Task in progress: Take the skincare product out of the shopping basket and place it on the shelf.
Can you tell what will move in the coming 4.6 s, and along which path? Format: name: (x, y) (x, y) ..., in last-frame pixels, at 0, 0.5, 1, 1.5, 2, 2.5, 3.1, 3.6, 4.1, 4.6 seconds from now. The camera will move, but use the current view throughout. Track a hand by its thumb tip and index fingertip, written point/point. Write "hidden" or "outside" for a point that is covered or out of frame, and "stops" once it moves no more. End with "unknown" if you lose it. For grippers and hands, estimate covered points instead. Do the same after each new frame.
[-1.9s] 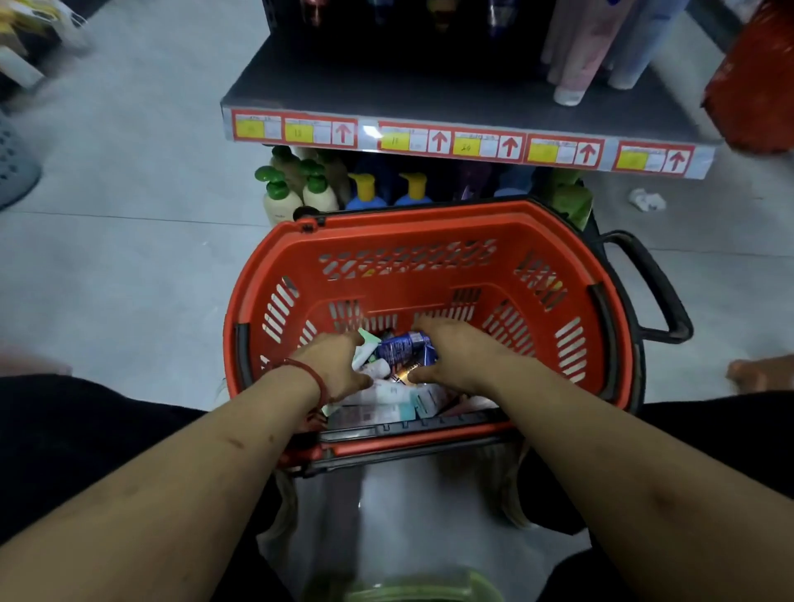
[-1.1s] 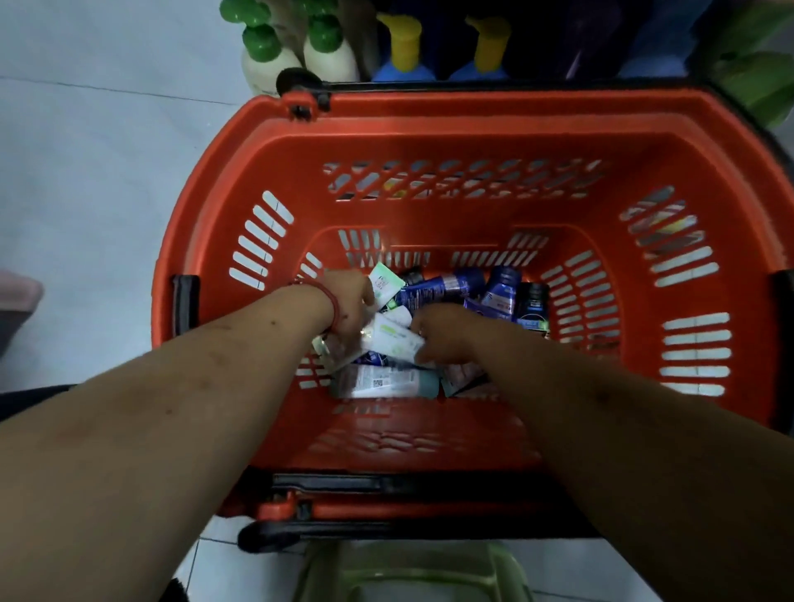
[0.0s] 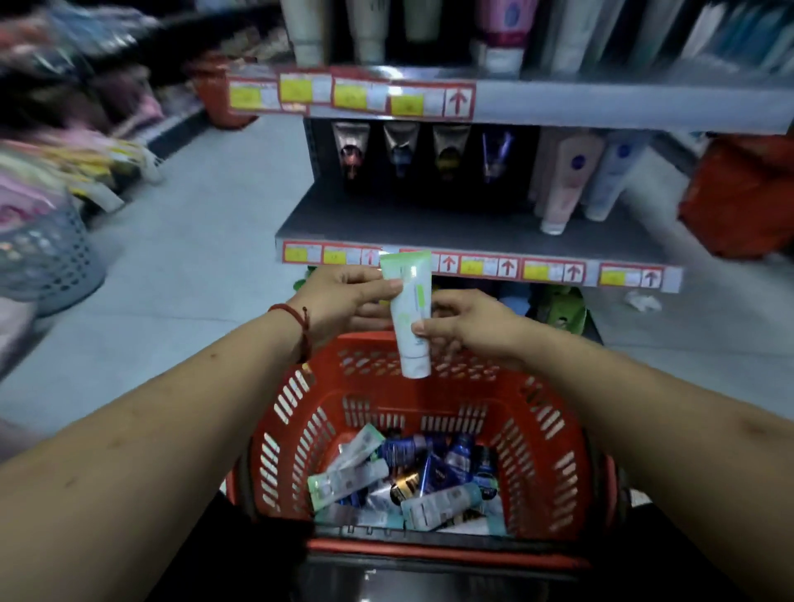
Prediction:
white tube with green top and white cap: (409, 313) (431, 252) (440, 238) (441, 244) (445, 236) (592, 0) outside stops
left hand: (401, 287)/(400, 291) (420, 283)/(418, 264) (426, 268)/(426, 251) (428, 272)/(429, 253) (433, 267)/(436, 246) (561, 55)/(579, 10) (550, 52)/(568, 30) (547, 40)/(546, 10) (422, 298)/(411, 250) (376, 433)/(371, 402)
right hand: (414, 326)/(409, 315) (435, 264)/(426, 253) (445, 268)/(436, 243) (447, 271)/(439, 245) (451, 264)/(443, 237) (575, 55)/(571, 25) (592, 38)/(592, 13) (610, 22)/outside (449, 288)/(455, 232) (419, 445)/(419, 388)

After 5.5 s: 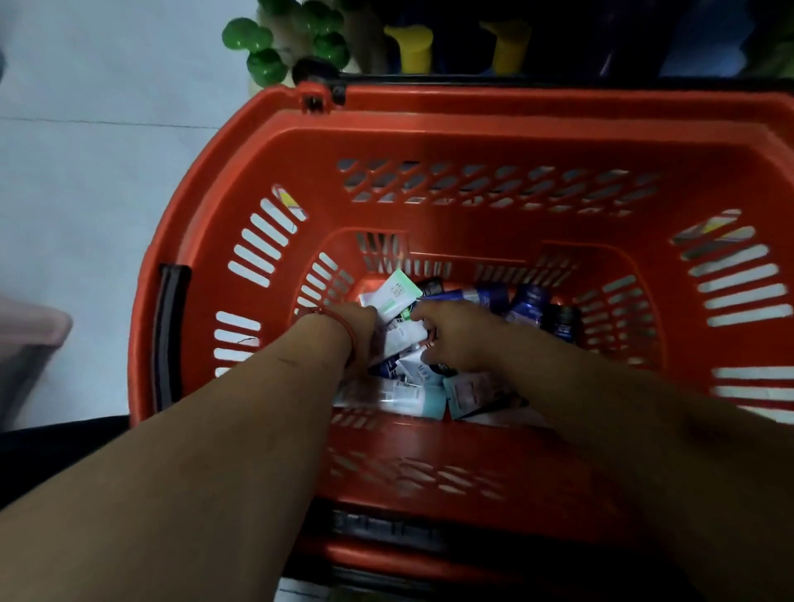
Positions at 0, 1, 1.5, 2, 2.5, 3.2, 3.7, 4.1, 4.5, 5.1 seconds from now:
white tube with green top and white cap: (395, 339) (454, 132) hidden hidden hidden hidden hidden hidden hidden hidden
left hand: (370, 362)/(368, 338) (445, 86)/(422, 111) unknown
right hand: (425, 354)/(413, 314) (462, 184)/(453, 158) unknown

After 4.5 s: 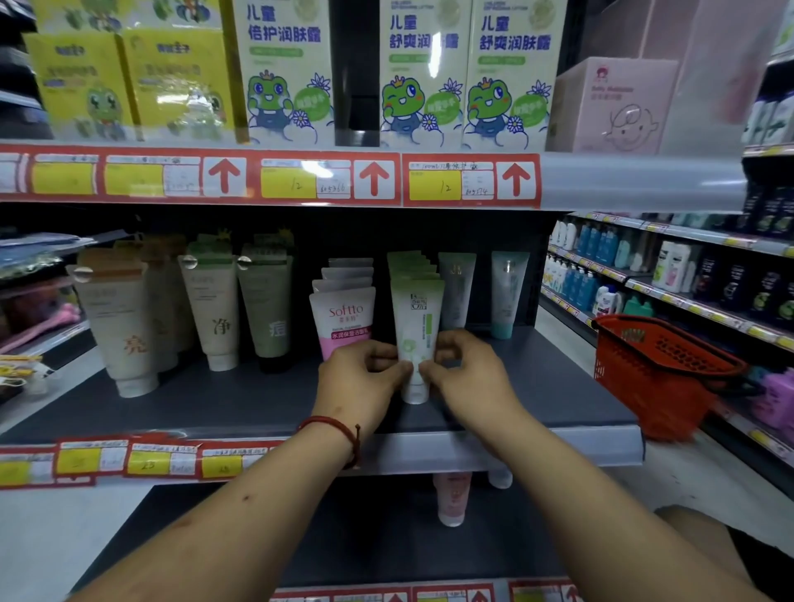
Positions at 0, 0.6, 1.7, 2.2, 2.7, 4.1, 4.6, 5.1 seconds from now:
white tube with green cap: hidden hidden outside outside outside (513, 362) (482, 331) (474, 310)
left hand: (405, 364)/(404, 355) (330, 449)/(323, 398) outside unknown
right hand: (424, 363)/(426, 343) (382, 424)/(401, 361) outside outside outside (533, 391)/(521, 358) (490, 349)/(486, 326) (494, 353)/(484, 346)

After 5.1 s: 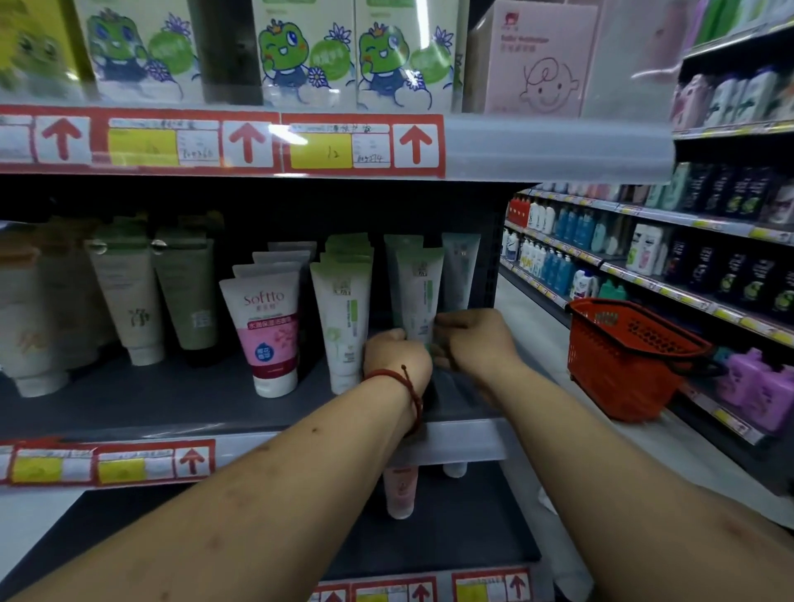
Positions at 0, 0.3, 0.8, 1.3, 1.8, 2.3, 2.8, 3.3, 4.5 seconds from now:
white tube with green cap: (419, 295) (409, 283) stops
left hand: (411, 354)/(427, 346) (402, 336)/(404, 330) (401, 339)/(395, 328) (411, 340)/(410, 337) outside/(200, 548) outside outside outside outside
right hand: (438, 340)/(425, 333) (429, 328)/(419, 316) (428, 325)/(420, 311) (461, 342)/(460, 311) outside/(313, 521) outside outside outside outside

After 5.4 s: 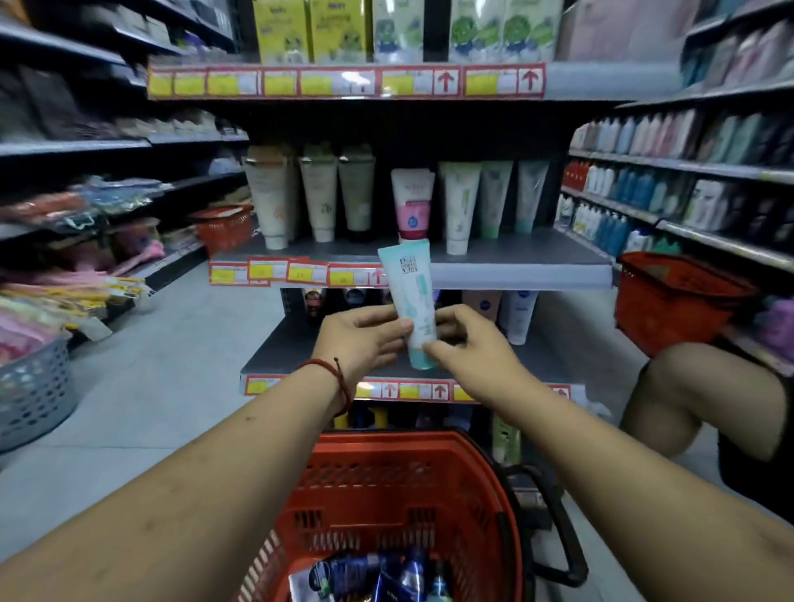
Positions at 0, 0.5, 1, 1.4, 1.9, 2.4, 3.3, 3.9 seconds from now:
pale blue tube with teal cap: (412, 302) (528, 228) (549, 210) (531, 203) stops
left hand: (413, 324)/(411, 312) (526, 247)/(524, 235) (530, 232)/(543, 216) (521, 241)/(529, 230) (529, 236)/(528, 227) (530, 240)/(525, 232) (368, 445)/(368, 402) outside/(301, 586)
right hand: (423, 342)/(426, 322) (530, 257)/(541, 249) (549, 233)/(556, 223) (526, 238)/(534, 233) (526, 237)/(532, 231) (536, 235)/(544, 227) (399, 438)/(405, 394) outside/(387, 568)

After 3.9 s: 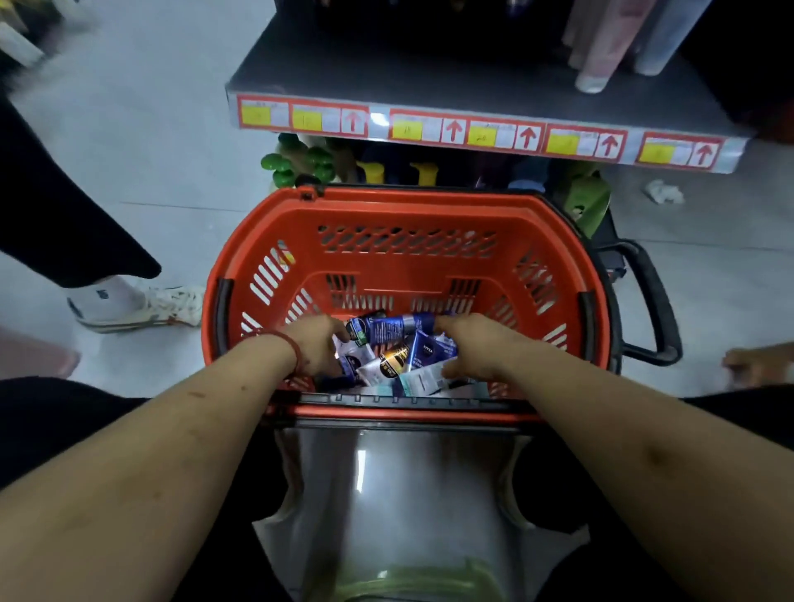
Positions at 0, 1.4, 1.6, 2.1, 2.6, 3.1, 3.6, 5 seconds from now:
pale blue tube with teal cap: (428, 379) (426, 325) (418, 298) (430, 103) (441, 72) outside outside outside
left hand: (338, 375)/(344, 341) (404, 317)/(406, 319) (393, 263)/(398, 281) (416, 151)/(419, 116) (413, 126)/(415, 105) (502, 43)/(501, 23) outside outside
right hand: (446, 371)/(436, 332) (449, 349)/(447, 328) (430, 325)/(431, 313) (455, 154)/(428, 152) (449, 130)/(435, 115) (537, 50)/(524, 38) outside outside

